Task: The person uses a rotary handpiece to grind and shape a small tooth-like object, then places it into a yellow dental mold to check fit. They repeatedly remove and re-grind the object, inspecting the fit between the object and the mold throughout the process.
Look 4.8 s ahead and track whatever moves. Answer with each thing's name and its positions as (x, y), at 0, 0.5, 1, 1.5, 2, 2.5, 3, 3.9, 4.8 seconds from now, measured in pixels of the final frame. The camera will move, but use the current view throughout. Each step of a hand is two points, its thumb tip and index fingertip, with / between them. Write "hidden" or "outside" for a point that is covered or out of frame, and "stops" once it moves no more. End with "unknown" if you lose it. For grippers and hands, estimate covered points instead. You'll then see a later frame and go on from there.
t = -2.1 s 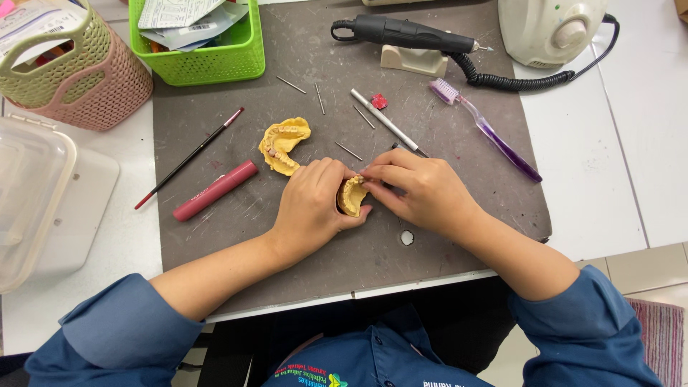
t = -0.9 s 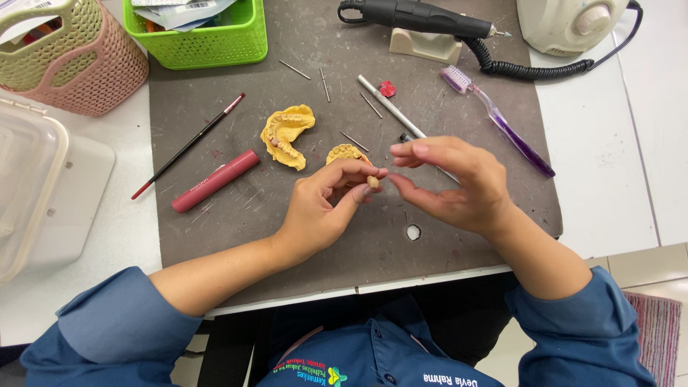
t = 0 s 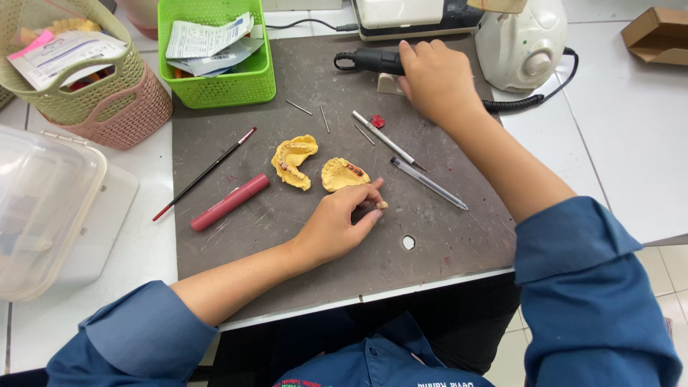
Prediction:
small tooth-like piece: (382, 204) (378, 210) (380, 203) (382, 204) (382, 206) (379, 198) (369, 183) (362, 186) (362, 185)
black rotary handpiece: (409, 62) (413, 58) (595, 69) (576, 80) (573, 84) (587, 84) (470, 186) (450, 204) (451, 203)
left hand: (379, 215)/(377, 206) (374, 220)/(375, 211) (375, 212)/(378, 203) (379, 213)/(380, 205) (379, 215)/(380, 204) (376, 208)/(374, 197) (367, 189)/(366, 182) (360, 191)/(363, 182) (359, 190)/(361, 183)
right hand: (402, 83)/(404, 42) (408, 84)/(431, 63) (621, 61)/(585, 65) (596, 69)/(568, 70) (595, 72)/(561, 77) (589, 108)/(568, 92) (407, 187)/(417, 167) (386, 195)/(385, 180) (387, 194)/(386, 180)

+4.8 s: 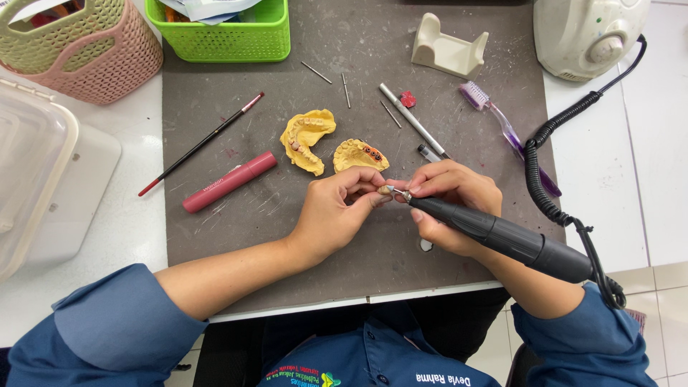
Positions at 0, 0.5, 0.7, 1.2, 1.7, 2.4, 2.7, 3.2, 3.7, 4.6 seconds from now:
black rotary handpiece: (497, 234) (497, 239) (497, 240) (497, 240) (492, 246) (485, 252) (483, 251) (494, 226) (494, 237) (492, 241)
right hand: (415, 208)/(418, 193) (413, 211)/(417, 196) (413, 211)/(418, 196) (414, 212)/(417, 197) (412, 211)/(418, 196) (407, 211)/(415, 196) (405, 209)/(414, 199) (419, 195)/(427, 175) (414, 212)/(420, 196) (412, 214)/(420, 198)

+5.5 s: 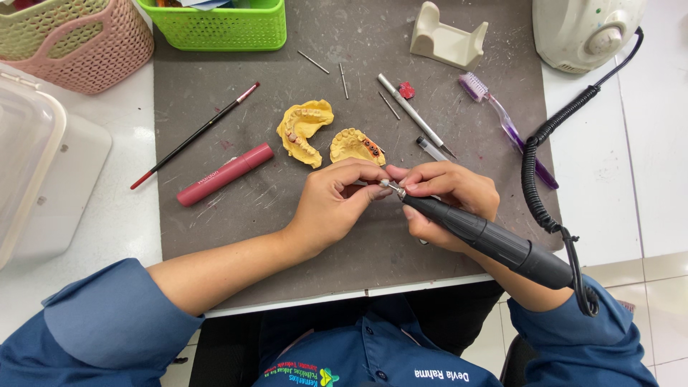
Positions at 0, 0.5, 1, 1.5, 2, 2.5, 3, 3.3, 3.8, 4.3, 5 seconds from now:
small tooth-like piece: (384, 185) (383, 184) (381, 185) (380, 189) (382, 187) (380, 185) (381, 187) (381, 187) (382, 186) (379, 190) (369, 198)
black rotary handpiece: (486, 236) (483, 239) (482, 240) (485, 239) (485, 240) (482, 239) (481, 242) (482, 242) (483, 241) (479, 249) (469, 262)
left hand: (383, 192)/(388, 181) (382, 190)/(384, 179) (380, 191)/(381, 181) (381, 190)/(381, 182) (382, 193)/(382, 186) (384, 193)/(380, 185) (385, 194)/(383, 184) (385, 193)/(385, 183) (384, 195)/(382, 188) (382, 192)/(382, 183) (376, 194)/(366, 187)
right hand: (407, 206)/(413, 190) (405, 206)/(414, 190) (402, 206)/(412, 190) (402, 209)/(409, 195) (406, 204)/(414, 192) (402, 207)/(411, 191) (402, 207)/(410, 191) (401, 207)/(411, 190) (402, 204)/(411, 189) (406, 217)/(412, 201) (396, 229)/(397, 213)

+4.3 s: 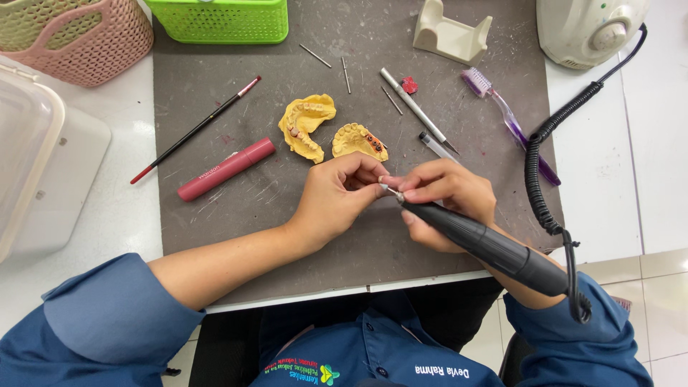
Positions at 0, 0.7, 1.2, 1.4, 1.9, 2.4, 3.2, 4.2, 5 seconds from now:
black rotary handpiece: (484, 243) (473, 256) (482, 228) (482, 229) (480, 237) (475, 241) (470, 245) (475, 233) (487, 222)
left hand: (385, 187)/(385, 177) (380, 189)/(370, 181) (384, 188)/(372, 184) (381, 189)/(373, 183) (380, 186)/(374, 178) (380, 184)/(374, 177) (378, 186)/(372, 179) (382, 188)/(373, 184) (387, 195)/(382, 183)
right hand: (410, 211)/(417, 196) (400, 224)/(402, 208) (403, 198)/(408, 183) (403, 200)/(410, 184) (400, 204)/(408, 188) (398, 206)/(407, 190) (396, 203)/(406, 191) (403, 196)/(411, 181) (407, 200)/(413, 186)

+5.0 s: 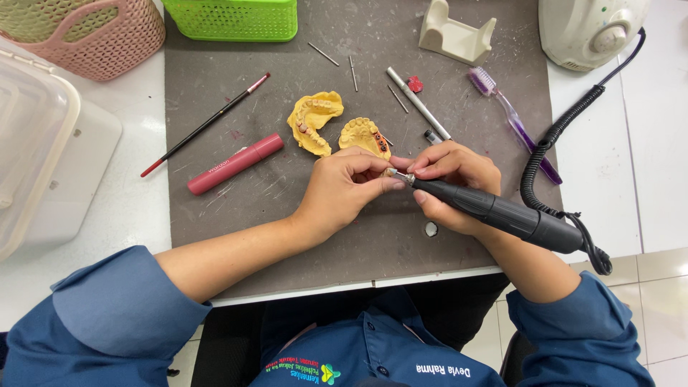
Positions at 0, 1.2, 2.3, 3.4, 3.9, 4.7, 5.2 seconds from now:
small tooth-like piece: (389, 172) (389, 173) (389, 175) (390, 175) (391, 184) (392, 200) (393, 216)
black rotary handpiece: (496, 211) (492, 225) (488, 224) (486, 225) (497, 208) (495, 61) (466, 41)
left hand: (396, 186)/(391, 175) (396, 189)/(394, 179) (397, 191)/(398, 179) (397, 191)/(396, 180) (392, 178)/(405, 159) (393, 203)/(378, 190) (391, 223)/(383, 203)
right hand: (417, 190)/(423, 176) (412, 194)/(420, 182) (412, 193)/(420, 178) (411, 196)/(419, 182) (433, 178)/(440, 162) (471, 50)/(455, 60) (466, 3)/(425, 47)

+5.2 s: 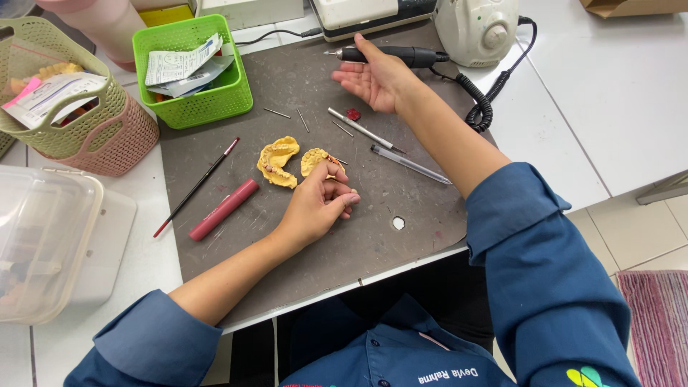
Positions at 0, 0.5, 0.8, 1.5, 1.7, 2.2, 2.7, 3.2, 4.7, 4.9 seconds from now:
small tooth-like piece: (354, 192) (351, 185) (354, 178) (353, 161) (354, 157) (346, 147) (366, 121) (359, 131) (346, 137) (345, 137)
smaller yellow dental mold with red marks: (321, 163) (321, 163) (321, 163) (321, 163) (321, 163) (321, 163) (332, 150) (338, 158) (350, 170) (351, 169)
left hand: (353, 199)/(343, 184) (352, 193)/(351, 170) (353, 188)/(349, 164) (350, 170)/(356, 147) (352, 162)/(355, 153) (339, 145)/(351, 144) (331, 156)/(330, 110) (348, 160)/(339, 119) (354, 168)/(338, 130) (354, 166)/(337, 130)
right hand: (351, 24)/(338, 62) (432, 54)/(436, 53) (496, 25)/(504, 27) (411, 103)/(444, 108) (359, 171)/(372, 145) (355, 156)/(351, 141) (376, 128)/(369, 116) (371, 134)/(365, 126) (359, 141)/(354, 132) (359, 142)/(354, 133)

